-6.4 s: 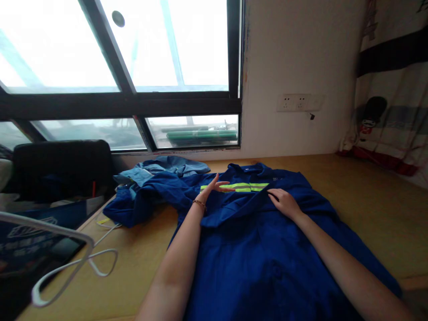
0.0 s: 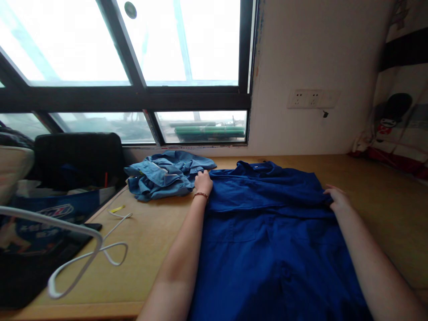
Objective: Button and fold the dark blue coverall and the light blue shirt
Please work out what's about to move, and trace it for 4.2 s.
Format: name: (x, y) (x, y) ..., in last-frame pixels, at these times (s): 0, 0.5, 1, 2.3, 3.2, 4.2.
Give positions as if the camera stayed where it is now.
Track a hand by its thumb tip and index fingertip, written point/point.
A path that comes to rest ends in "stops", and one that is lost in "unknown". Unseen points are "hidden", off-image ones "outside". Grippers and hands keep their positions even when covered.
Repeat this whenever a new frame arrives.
dark blue coverall jacket: (269, 235) (270, 236) (269, 236) (270, 234) (268, 212) (275, 263)
left hand: (210, 177)/(209, 174) (238, 184)/(229, 176) (215, 179)/(206, 178) (229, 179)/(222, 174) (211, 129)/(207, 126) (192, 260)/(209, 239)

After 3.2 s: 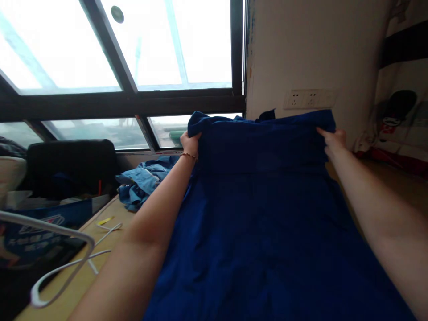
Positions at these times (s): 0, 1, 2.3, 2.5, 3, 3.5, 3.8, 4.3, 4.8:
dark blue coverall jacket: (264, 223) (266, 293) (266, 286) (265, 268) (266, 251) (268, 253) (268, 251) (292, 250) (297, 256)
left hand: (202, 135)/(198, 131) (176, 285)/(196, 259) outside/(183, 307) (163, 297)/(193, 278) (166, 298)/(197, 280) (144, 315)/(175, 286) outside/(209, 309) (201, 232)/(214, 230) (245, 257)/(252, 232)
right hand: (316, 129)/(321, 128) (360, 271)/(335, 245) outside/(356, 298) (386, 296)/(343, 265) (396, 281)/(363, 257) unknown

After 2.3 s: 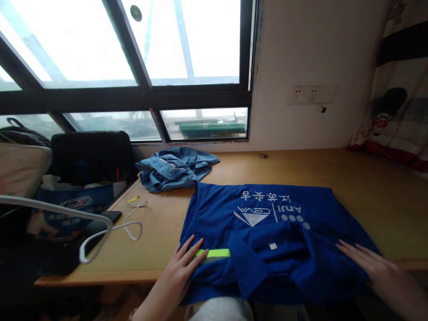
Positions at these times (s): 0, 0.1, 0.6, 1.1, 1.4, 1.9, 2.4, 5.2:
dark blue coverall jacket: (271, 235) (270, 224) (271, 214) (272, 215) (271, 215) (290, 213) (294, 217) (330, 191)
left hand: (184, 269)/(209, 252) (193, 246)/(214, 234) (196, 245)/(218, 234) (184, 251)/(204, 235) (215, 256)/(230, 250) (217, 204)/(227, 203) (255, 216)/(260, 199) (198, 184)/(194, 173)
right hand: (371, 272)/(337, 249) (360, 247)/(329, 229) (369, 239)/(346, 224) unknown

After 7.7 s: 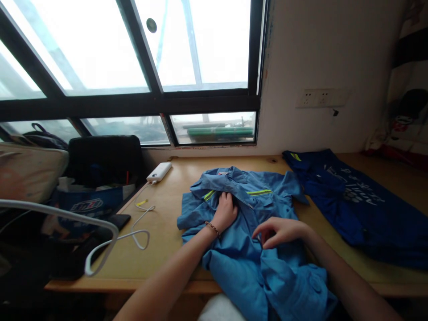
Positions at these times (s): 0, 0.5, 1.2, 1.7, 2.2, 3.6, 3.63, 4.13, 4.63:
left hand: (234, 206)/(235, 194) (228, 194)/(228, 194) (236, 199)/(234, 190) (228, 197)/(233, 189) (231, 200)/(236, 192) (238, 194)/(245, 197) (239, 195)/(247, 197) (247, 218)/(251, 219) (236, 189)/(238, 187)

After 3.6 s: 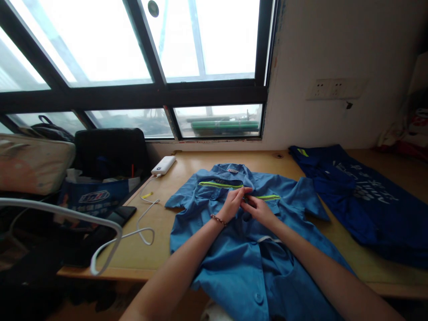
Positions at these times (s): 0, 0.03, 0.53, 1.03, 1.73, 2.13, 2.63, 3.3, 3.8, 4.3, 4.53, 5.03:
left hand: (245, 188)/(251, 192) (246, 190)/(253, 192) (253, 214)/(257, 215) (241, 184)/(243, 182) (244, 182)/(241, 183) (245, 183)/(241, 183) (243, 181)/(243, 181) (244, 183)/(240, 185) (241, 180)/(235, 181) (245, 185)/(240, 180) (242, 182)/(238, 178) (241, 179)/(240, 174)
right hand: (242, 205)/(241, 199) (242, 204)/(241, 198) (253, 174)/(252, 176) (253, 180)/(250, 177) (252, 181)/(249, 181) (246, 185)/(242, 181) (250, 183)/(248, 181) (244, 186)/(246, 187) (241, 186)/(245, 186) (246, 181)/(249, 189) (245, 181)/(248, 190) (242, 223)/(240, 226)

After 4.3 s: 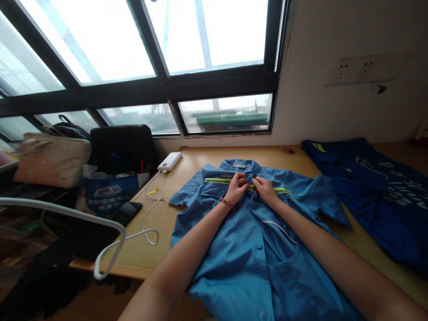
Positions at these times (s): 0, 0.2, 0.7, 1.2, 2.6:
left hand: (252, 185)/(246, 178) (249, 181)/(244, 176) (248, 177)/(246, 171) (250, 185)/(250, 171) (248, 186)/(248, 179)
right hand: (253, 179)/(256, 189) (252, 180)/(255, 189) (247, 228)/(245, 231) (236, 241)/(236, 248) unknown

